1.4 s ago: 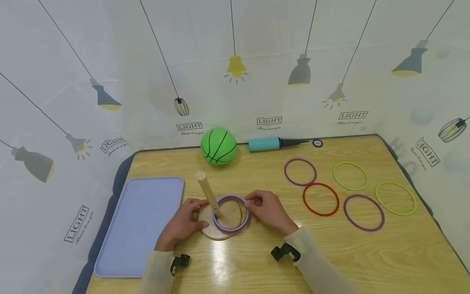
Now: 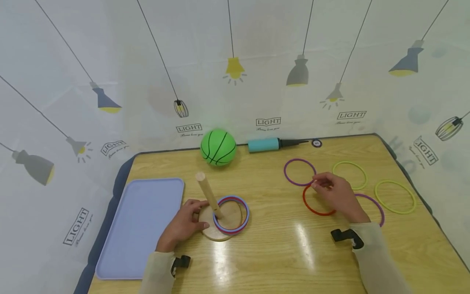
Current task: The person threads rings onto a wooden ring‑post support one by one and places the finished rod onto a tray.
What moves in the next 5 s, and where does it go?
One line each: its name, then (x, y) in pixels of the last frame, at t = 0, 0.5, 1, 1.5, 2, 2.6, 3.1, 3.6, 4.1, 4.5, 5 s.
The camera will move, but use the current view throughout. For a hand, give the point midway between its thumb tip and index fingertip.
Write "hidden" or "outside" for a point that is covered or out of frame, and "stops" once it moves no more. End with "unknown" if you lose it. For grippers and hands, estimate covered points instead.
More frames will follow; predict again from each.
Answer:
red ring: (321, 199) (321, 199) (316, 203) (303, 194) (289, 184) (263, 168) (223, 173) (218, 190) (227, 205) (231, 213) (231, 213)
right hand: (309, 180) (320, 182) (318, 187) (311, 182) (300, 174) (280, 163) (245, 166) (235, 180) (242, 194) (244, 201) (246, 203)

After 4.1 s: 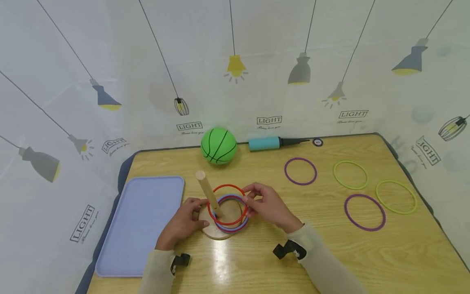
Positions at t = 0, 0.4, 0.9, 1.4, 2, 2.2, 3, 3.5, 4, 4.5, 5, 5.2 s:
purple ring: (300, 171) (300, 171) (300, 171) (300, 171) (300, 171) (300, 171) (300, 172) (299, 176) (296, 176) (290, 170) (278, 164) (270, 161)
right hand: (242, 193) (244, 201) (246, 202) (264, 188) (295, 167) (301, 164) (308, 166) (308, 171) (305, 169) (302, 162) (292, 156) (286, 154)

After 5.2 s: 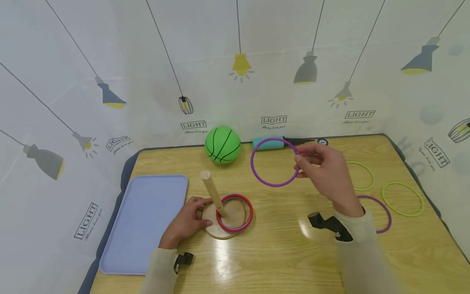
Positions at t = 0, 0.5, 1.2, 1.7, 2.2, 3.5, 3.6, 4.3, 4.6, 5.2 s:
purple ring: (275, 162) (244, 161) (218, 184) (224, 194) (232, 201) (234, 207) stops
right hand: (292, 155) (266, 153) (238, 170) (241, 181) (246, 189) (263, 197) (265, 198) (309, 195) (331, 191) (361, 193)

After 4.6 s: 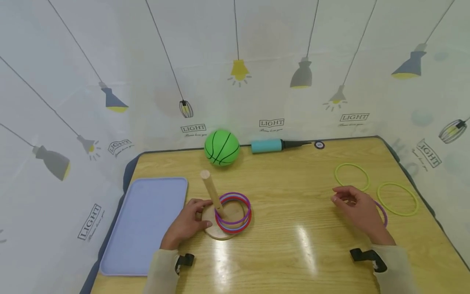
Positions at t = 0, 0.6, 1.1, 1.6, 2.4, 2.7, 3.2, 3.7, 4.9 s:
purple ring: (366, 213) (366, 213) (353, 218) (334, 208) (299, 184) (284, 171) (246, 163) (221, 180) (233, 210)
right hand: (328, 192) (357, 193) (351, 198) (338, 195) (311, 175) (298, 165) (266, 160) (241, 172) (247, 199)

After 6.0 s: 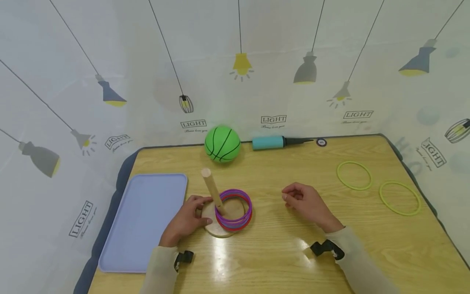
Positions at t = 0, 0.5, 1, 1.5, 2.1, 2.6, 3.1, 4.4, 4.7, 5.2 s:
yellow ring: (355, 176) (355, 176) (355, 176) (355, 176) (343, 188) (326, 184) (308, 181) (227, 169) (217, 182) (226, 200)
right hand: (281, 192) (317, 179) (346, 168) (356, 167) (348, 174) (335, 177) (320, 174) (248, 162) (236, 173) (242, 187)

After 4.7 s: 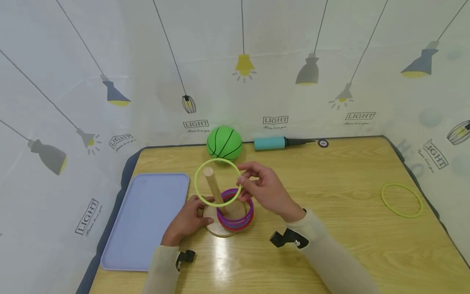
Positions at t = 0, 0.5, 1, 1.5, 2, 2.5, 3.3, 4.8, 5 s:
yellow ring: (219, 182) (227, 199) (235, 207) stops
yellow ring: (402, 200) (402, 200) (402, 200) (402, 200) (402, 200) (402, 200) (402, 200) (384, 206) (377, 204)
right hand: (238, 173) (243, 187) (249, 196) (254, 198) (277, 195) (305, 191) (359, 183) (394, 194) (389, 194)

